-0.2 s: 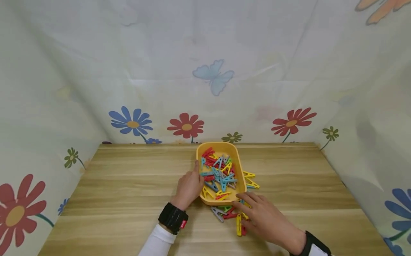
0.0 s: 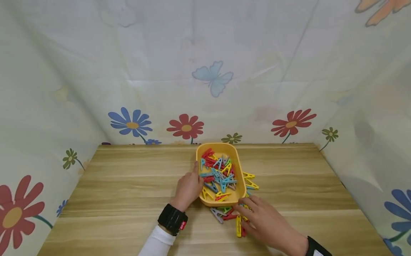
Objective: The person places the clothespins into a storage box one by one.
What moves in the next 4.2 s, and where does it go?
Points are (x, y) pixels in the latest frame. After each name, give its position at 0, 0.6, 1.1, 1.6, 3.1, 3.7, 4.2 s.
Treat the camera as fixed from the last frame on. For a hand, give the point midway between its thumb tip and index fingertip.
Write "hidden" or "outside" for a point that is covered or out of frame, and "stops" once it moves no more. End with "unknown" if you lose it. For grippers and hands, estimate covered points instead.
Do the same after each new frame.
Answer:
yellow clothespin: (238, 226) (238, 226) (239, 229) (238, 229) (229, 232) stops
right hand: (239, 215) (239, 225) (239, 230) (238, 229) (241, 236) (241, 226) (239, 201)

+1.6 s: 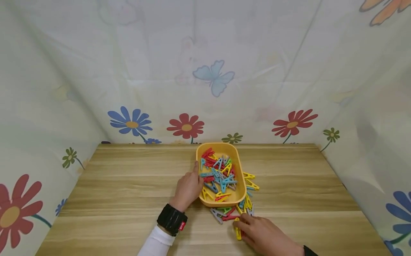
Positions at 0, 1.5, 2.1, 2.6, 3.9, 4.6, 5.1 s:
red clothespin: hidden (241, 236) hidden hidden (222, 171) stops
yellow clothespin: (238, 230) (229, 233) stops
right hand: (238, 230) (241, 237) (240, 227) (239, 202) (227, 160) (223, 204) (219, 236)

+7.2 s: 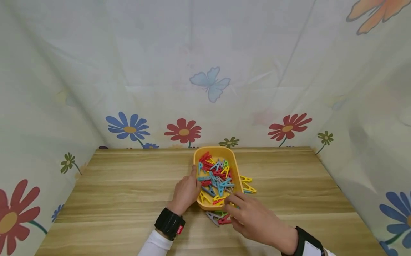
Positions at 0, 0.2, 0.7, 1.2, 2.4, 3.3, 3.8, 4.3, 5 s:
yellow clothespin: hidden hidden hidden (222, 173) (204, 173) stops
green clothespin: (221, 213) (221, 213) (221, 213) (221, 213) (221, 213) (221, 213) (226, 214) (231, 215) (228, 217)
gray clothespin: (213, 218) (213, 218) (213, 218) (213, 218) (213, 218) (213, 218) (213, 218) (218, 224) (219, 227)
right hand: (228, 213) (227, 202) (221, 181) (219, 173) (219, 187) (219, 245) (222, 236) stops

